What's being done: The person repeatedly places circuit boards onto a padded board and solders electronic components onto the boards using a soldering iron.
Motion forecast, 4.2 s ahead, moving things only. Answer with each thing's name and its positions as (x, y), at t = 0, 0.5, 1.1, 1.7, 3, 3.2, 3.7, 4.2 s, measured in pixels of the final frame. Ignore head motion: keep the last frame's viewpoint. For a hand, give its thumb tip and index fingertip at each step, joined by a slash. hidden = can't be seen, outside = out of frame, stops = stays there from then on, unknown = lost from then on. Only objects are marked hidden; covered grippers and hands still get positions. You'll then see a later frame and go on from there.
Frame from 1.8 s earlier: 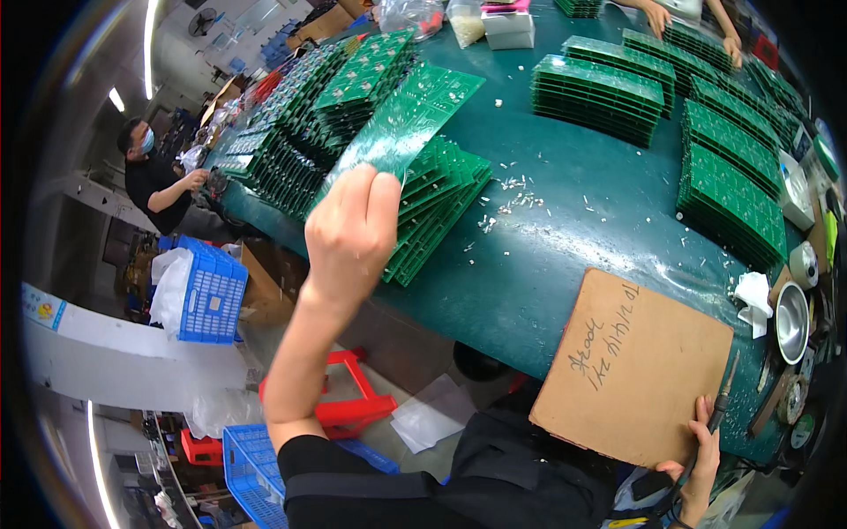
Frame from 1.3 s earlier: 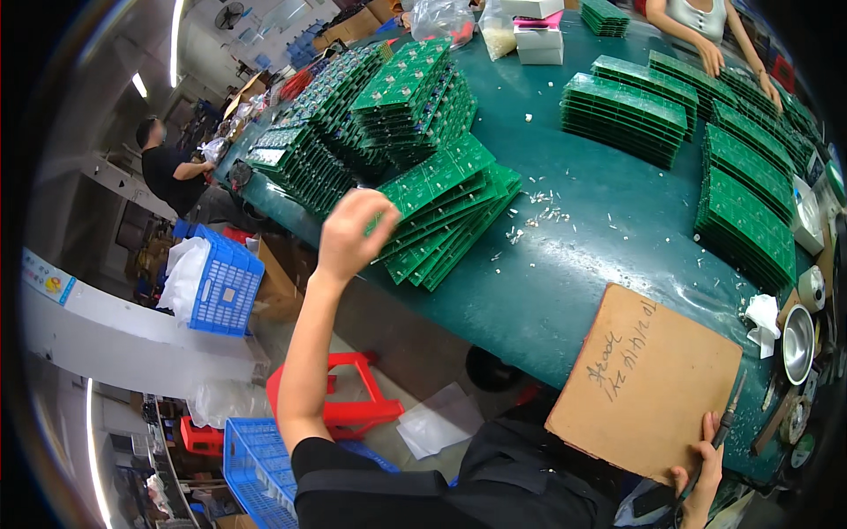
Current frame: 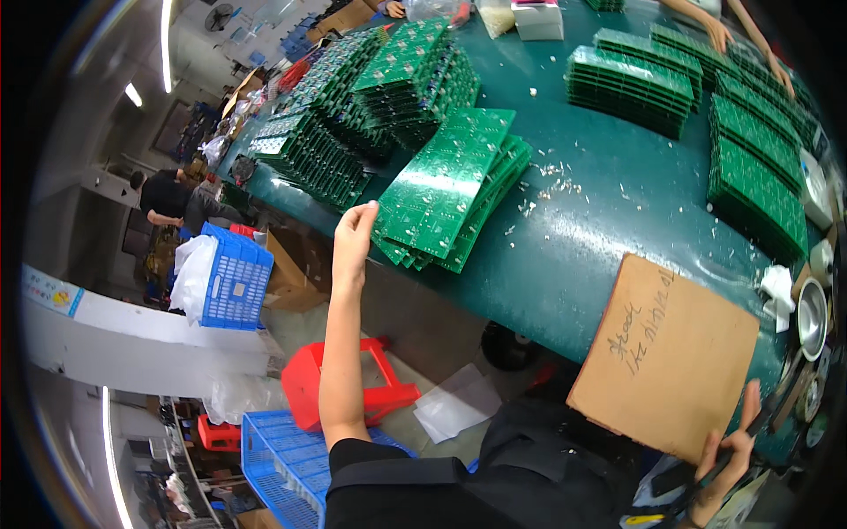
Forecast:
green circuit board panel: (446, 181) (440, 179) (436, 173) (427, 181) stops
green circuit board panel: (760, 188) (760, 188) (760, 188) (760, 188) (755, 184) (762, 184) (729, 197) (645, 223)
cardboard board with red foam padding: (666, 357) (666, 358) (666, 358) (666, 358) (659, 367) (686, 394) (734, 387) (663, 407)
soldering iron: (764, 413) (487, 230) (468, 195) (451, 219) (745, 439) (792, 454) hidden (783, 415)
thin solder wire: hidden hidden hidden hidden (665, 181) (681, 189) (651, 163) hidden
left hand: (371, 205)/(378, 207) (367, 205)/(379, 199) (370, 206)/(381, 196) (367, 207)/(377, 201) (710, 153)/(700, 159) (718, 142)/(708, 142) (651, 172)/(637, 179) (548, 234)/(554, 237)
right hand: (722, 427)/(729, 441) (478, 290)/(477, 280) (456, 248)/(458, 245) (450, 270)/(443, 265) (706, 457)/(712, 468) (751, 458)/(764, 469) unknown

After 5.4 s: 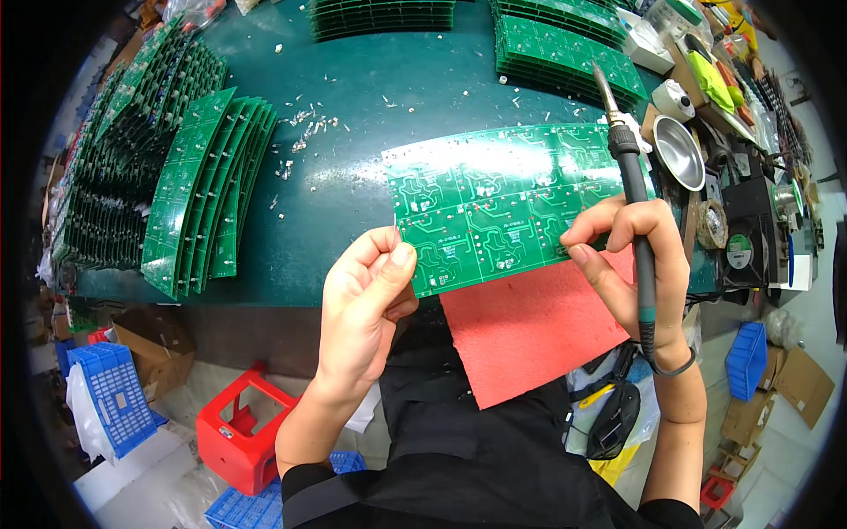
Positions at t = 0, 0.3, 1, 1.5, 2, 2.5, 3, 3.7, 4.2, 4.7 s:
green circuit board panel: (516, 205) (512, 205) (509, 207) (516, 209) (519, 209) (522, 211) (528, 212) (456, 108) (447, 138) (439, 168)
cardboard board with red foam padding: (536, 311) (536, 311) (536, 311) (536, 311) (536, 311) (536, 311) (536, 311) (574, 329) (500, 240) (676, 117)
soldering iron: (631, 179) (636, 177) (637, 179) (645, 201) (636, 202) (636, 197) (605, 220) (754, 281) (722, 232) hidden
right hand: (577, 244)/(612, 235) (582, 242)/(613, 239) (579, 248)/(612, 244) (576, 265)/(601, 284) (580, 282)/(585, 272) (587, 264)/(604, 272) (575, 302)/(574, 279) (722, 341)/(721, 322) (680, 200)/(700, 202) (776, 249)/(779, 216)

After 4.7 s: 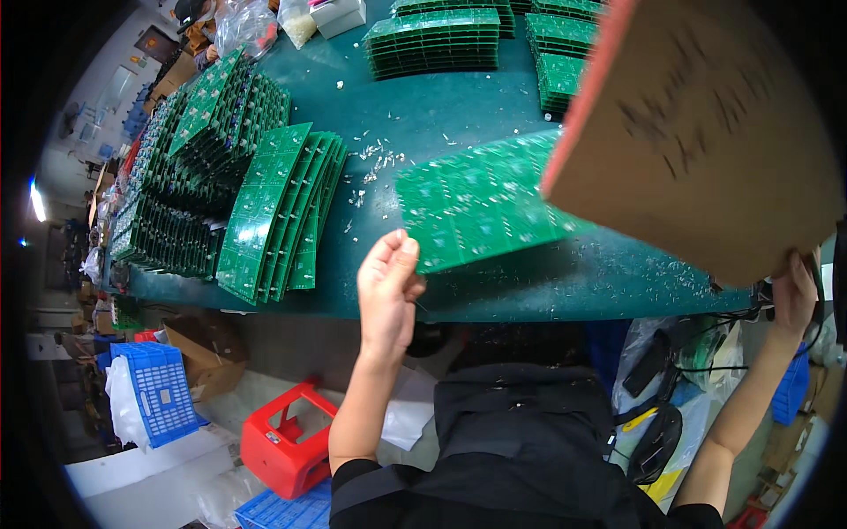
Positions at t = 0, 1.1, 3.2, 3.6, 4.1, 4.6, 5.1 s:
green circuit board panel: (496, 201) (455, 180) (565, 260) (567, 267) stops
cardboard board with red foam padding: (701, 139) (680, 301) (562, 264) stops
soldering iron: hidden (796, 283) (660, 234) (661, 238) (578, 281) (545, 277) (568, 267)
thin solder wire: hidden hidden hidden (425, 315) (478, 211) (486, 227) (492, 221)
left hand: (410, 239)/(411, 234) (366, 241)/(367, 243) (468, 249)/(487, 257) (461, 270)/(488, 260) (467, 212)/(468, 206) (472, 232)/(467, 225) (478, 235)/(478, 224)
right hand: (800, 257)/(801, 224) (779, 289)/(781, 271) (656, 278)/(645, 268) (658, 287)/(647, 272) (579, 313)/(585, 278) (548, 301)/(548, 265) (573, 295)/(573, 264)

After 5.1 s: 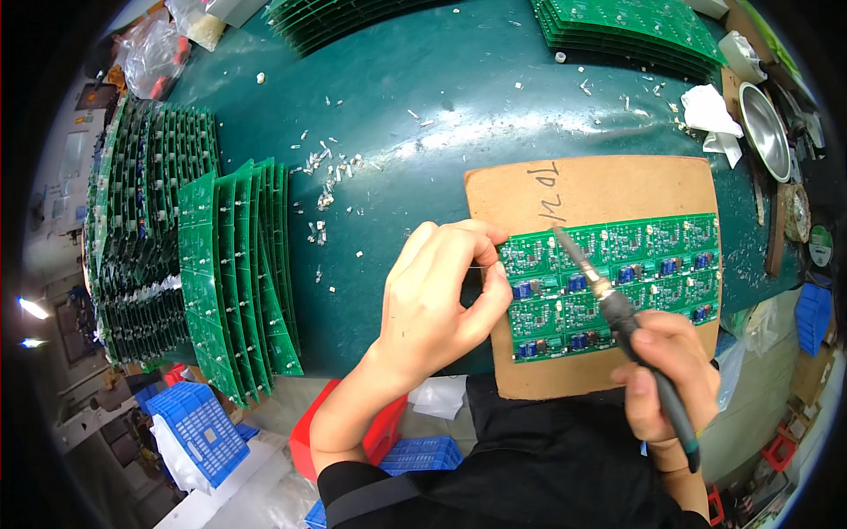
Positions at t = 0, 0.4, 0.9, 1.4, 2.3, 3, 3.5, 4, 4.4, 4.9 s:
soldering iron: (626, 328) (640, 327) (678, 322) (677, 315) (709, 307) (793, 287) (741, 303) (775, 278) (778, 293) (746, 288)
thin solder wire: (507, 246) (559, 241) (559, 237) (609, 235) (648, 228) (699, 135) (685, 224) stops
left hand: (490, 265)/(487, 259) (538, 251)/(541, 247) (537, 255)/(545, 248) (585, 243)/(597, 234) (627, 237)/(639, 225) (696, 127)/(695, 87) (668, 233)/(675, 222) (667, 237)/(679, 224) (671, 226)/(676, 214) (670, 224)/(676, 212)
right hand: (630, 363)/(635, 331) (642, 358)/(650, 322) (682, 358)/(691, 323) (681, 346)/(687, 316) (716, 334)/(720, 305) (793, 272)/(799, 253) (742, 318)/(752, 304) (782, 307)/(785, 287) (790, 310)/(785, 288) (756, 300)/(752, 283)

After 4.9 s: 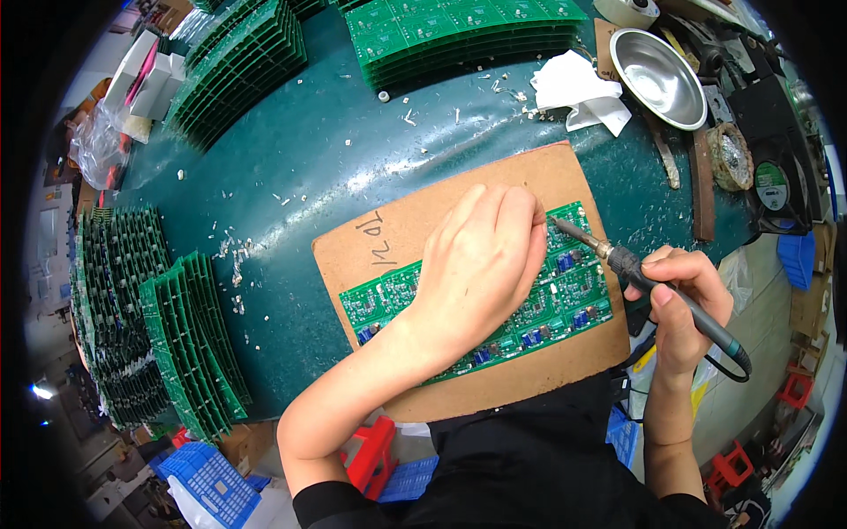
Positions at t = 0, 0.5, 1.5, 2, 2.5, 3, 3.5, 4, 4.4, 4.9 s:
soldering iron: (642, 278) (726, 261) (455, 419) (501, 404) (557, 393) (544, 386) (604, 374) (618, 363) (641, 348) (710, 290)
thin solder wire: (547, 221) (488, 264) (378, 343) (420, 334) (424, 338) (470, 317) (506, 311) hidden hidden hidden
left hand: (529, 229)/(527, 216) (436, 262)/(437, 247) (365, 351)/(362, 353) (404, 338)/(403, 338) (408, 348)/(408, 344) (451, 325)/(451, 322) (485, 317)/(487, 310) (494, 312)/(499, 305) (540, 297)/(549, 288) (539, 296)/(548, 288)
right hand: (657, 290)/(652, 269) (726, 283)/(733, 252) (467, 432)/(459, 419) (512, 417)/(513, 400) (571, 416)/(576, 395) (556, 402)/(557, 386) (619, 389)/(621, 372) (635, 388)/(638, 365) (661, 368)/(662, 353) (730, 320)/(727, 291)

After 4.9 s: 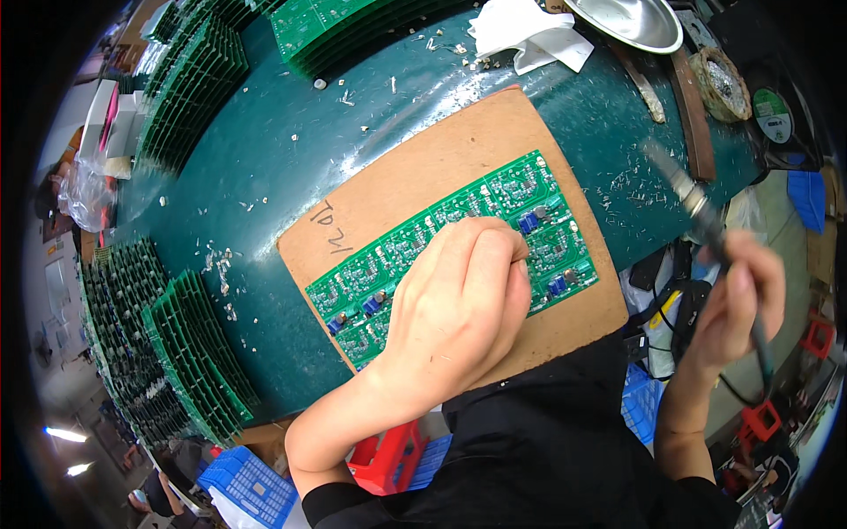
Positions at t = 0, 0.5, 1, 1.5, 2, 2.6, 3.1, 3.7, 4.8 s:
green circuit board panel: (459, 261) (459, 261) (459, 261) (458, 264) (471, 333) (434, 374) (182, 379) (170, 365) (180, 383)
green circuit board panel: (344, 13) (344, 13) (344, 13) (344, 13) (344, 13) (344, 13) (344, 13) (344, 13) outside
soldering iron: (715, 238) (607, 315) (621, 297) (671, 207) (705, 373) (633, 422) (757, 274) (689, 190) outside
thin solder wire: hidden (469, 266) (463, 268) hidden hidden hidden outside hidden hidden
left hand: (509, 262)/(513, 252) (450, 277)/(448, 272) (448, 282)/(446, 275) (318, 306)/(307, 279) (307, 313)/(294, 311) (315, 346)/(290, 330) (212, 479)/(200, 491) (195, 394)/(195, 409) (296, 45)/(292, 36)
right hand: (741, 273)/(735, 239) (631, 337)/(628, 313) (654, 332)/(648, 301) (620, 264)/(637, 251) (601, 433)/(627, 410) (533, 435)/(526, 501) (741, 252)/(738, 217) (656, 244)/(646, 223) outside

